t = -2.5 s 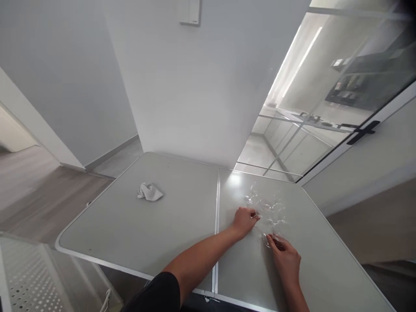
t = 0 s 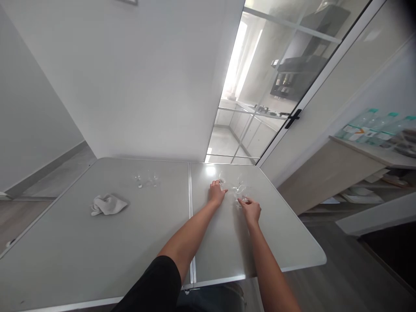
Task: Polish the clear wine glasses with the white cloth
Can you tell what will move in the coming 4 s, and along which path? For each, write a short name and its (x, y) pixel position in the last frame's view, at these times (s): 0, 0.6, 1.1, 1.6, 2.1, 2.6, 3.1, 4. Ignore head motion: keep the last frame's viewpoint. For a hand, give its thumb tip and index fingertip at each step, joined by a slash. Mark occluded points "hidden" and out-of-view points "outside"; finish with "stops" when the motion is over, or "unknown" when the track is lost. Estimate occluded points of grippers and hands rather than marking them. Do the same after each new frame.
white cloth: (109, 205) (109, 205) (109, 205) (109, 205) (108, 203) (159, 226) (162, 269) (189, 207)
clear wine glass: (221, 184) (170, 191) (135, 193) stops
clear wine glass: (240, 196) (221, 199) (156, 190) (154, 192) (150, 192) stops
clear wine glass: (240, 185) (240, 185) (240, 185) (240, 185) (240, 185) (241, 187) (149, 204) (137, 211)
left hand: (226, 189)/(223, 183) (177, 196)/(178, 193) (141, 197)/(142, 194) (140, 200)/(141, 196) (116, 209)/(106, 203) (159, 229)/(161, 224) (158, 276)/(166, 270) (189, 206)/(190, 201)
right hand: (239, 198)/(244, 198) (213, 199)/(214, 199) (149, 197)/(149, 198) (147, 197)/(149, 200) (233, 200)/(238, 198) (237, 185)/(240, 185) (146, 211)/(148, 217) (196, 203)/(192, 207)

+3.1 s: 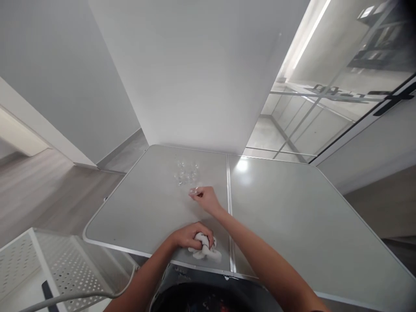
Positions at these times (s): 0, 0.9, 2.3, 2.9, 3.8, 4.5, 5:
white cloth: (205, 248) (230, 197) (241, 213) (242, 213) (239, 192) (308, 186) (249, 181)
clear wine glass: (193, 188) (181, 192) (181, 192) (181, 192) (177, 191) (210, 180) (229, 189)
left hand: (204, 253)/(209, 250) (231, 197)/(231, 192) (228, 190)/(227, 197) (230, 194)/(226, 201) (187, 195)/(170, 188) (213, 186)/(212, 181) (225, 193)/(226, 186)
right hand: (191, 194)/(191, 199) (239, 195)/(232, 198) (239, 194)/(239, 195) (244, 195)/(239, 190) (246, 195)/(250, 188) (299, 180)/(304, 183) (244, 186)/(242, 187)

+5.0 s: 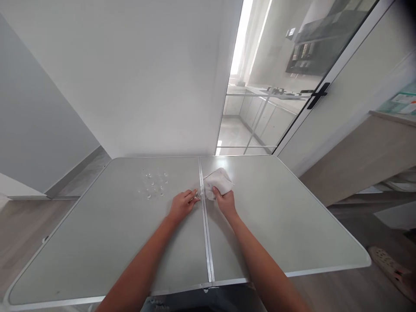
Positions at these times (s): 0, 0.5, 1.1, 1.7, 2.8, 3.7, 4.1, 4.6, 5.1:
white cloth: (218, 182) (211, 194) (211, 194) (207, 196) (213, 192) (210, 194) (221, 186) (212, 188) (204, 188)
left hand: (197, 198)/(197, 190) (201, 205)/(202, 199) (199, 204)/(201, 197) (197, 204)/(199, 199) (201, 202)/(204, 196) (201, 202)/(202, 197) (197, 196)/(198, 193) (205, 198)/(207, 206) (205, 199)/(203, 208)
right hand: (213, 188)/(212, 189) (216, 195)/(209, 184) (216, 190)/(211, 185) (211, 197)/(205, 191) (220, 187)/(216, 179) (215, 191)/(210, 184) (230, 183)/(229, 179) (223, 186)/(213, 187) (211, 193)/(210, 191)

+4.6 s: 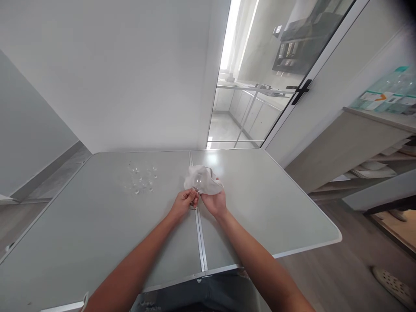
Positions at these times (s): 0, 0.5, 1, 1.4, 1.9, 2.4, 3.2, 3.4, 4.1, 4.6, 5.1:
white cloth: (204, 180) (196, 180) (205, 206) (215, 181) (205, 196) (207, 188) (202, 188) (195, 191) (193, 191) (194, 197) (196, 200)
clear wine glass: (200, 182) (199, 184) (201, 200) (211, 202) (206, 195) (205, 191) (188, 182) (188, 182) (187, 186) stops
left hand: (197, 191)/(199, 199) (198, 192)/(195, 202) (194, 205)/(189, 212) (200, 206)/(195, 213) (198, 204)/(192, 205) (198, 199)/(194, 205) (192, 189)/(190, 193) (191, 190)/(189, 194) (190, 190)/(185, 176) (187, 189)/(184, 176) (187, 192)/(187, 179)
right hand: (215, 178)/(206, 180) (203, 185)/(202, 184) (201, 207)/(199, 200) (218, 175)/(217, 182) (210, 181)/(205, 187) (213, 178)/(206, 182) (205, 181)/(194, 188) (196, 190)/(191, 187) (192, 198)/(193, 196) (192, 198)/(192, 197) unknown

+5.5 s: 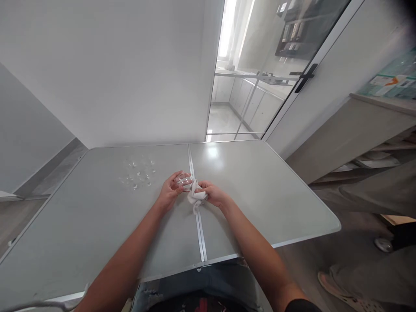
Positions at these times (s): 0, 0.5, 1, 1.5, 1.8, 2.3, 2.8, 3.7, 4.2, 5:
white cloth: (196, 196) (205, 173) (197, 176) (192, 178) (192, 182) (195, 180) (194, 181) (204, 206) (217, 193) (231, 178)
clear wine glass: (184, 183) (182, 178) (182, 180) (179, 184) (176, 182) (175, 182) (174, 181) (185, 182) (207, 171) (231, 158)
left hand: (185, 186)/(185, 172) (184, 184)/(177, 170) (193, 186)/(183, 175) (189, 183)/(186, 181) (187, 181)/(184, 179) (187, 179)/(183, 179) (185, 179)/(182, 179) (192, 183)/(191, 182) stops
right hand: (194, 190)/(195, 192) (209, 170)/(205, 171) (198, 178)/(196, 174) (197, 183)/(193, 181) (196, 186)/(193, 182) (198, 186)/(196, 183) (196, 187)/(194, 184) (192, 187)/(190, 185) unknown

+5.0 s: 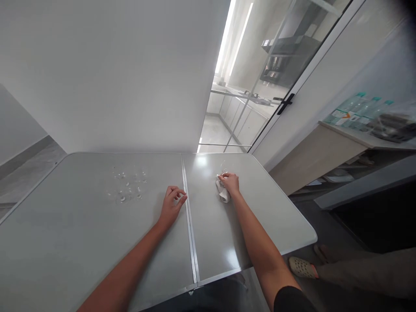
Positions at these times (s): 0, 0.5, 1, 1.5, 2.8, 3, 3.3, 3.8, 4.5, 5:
white cloth: (222, 191) (183, 208) (165, 207) (195, 208) (194, 193) (193, 199) (190, 199) (194, 196) (195, 195) (189, 199)
clear wine glass: (136, 189) (136, 189) (144, 195) (178, 191) (187, 194) (189, 201) (186, 202) (190, 198) (189, 196) (185, 201)
left hand: (185, 195)/(186, 195) (177, 193)/(181, 194) (170, 188)/(172, 185) (172, 195)/(180, 184) (185, 205)/(183, 190) (186, 206)/(187, 202) (182, 203)/(181, 209) (186, 205)/(187, 201) (184, 204)/(185, 193) (181, 200)/(176, 211)
right hand: (220, 176)/(221, 176) (171, 190)/(170, 187) (148, 193)/(153, 194) (192, 188)/(194, 191) (195, 192)/(194, 175) (195, 199)/(189, 180) (193, 201)/(185, 185) (195, 193)/(189, 179) (196, 185)/(194, 178) (192, 202)/(183, 191)

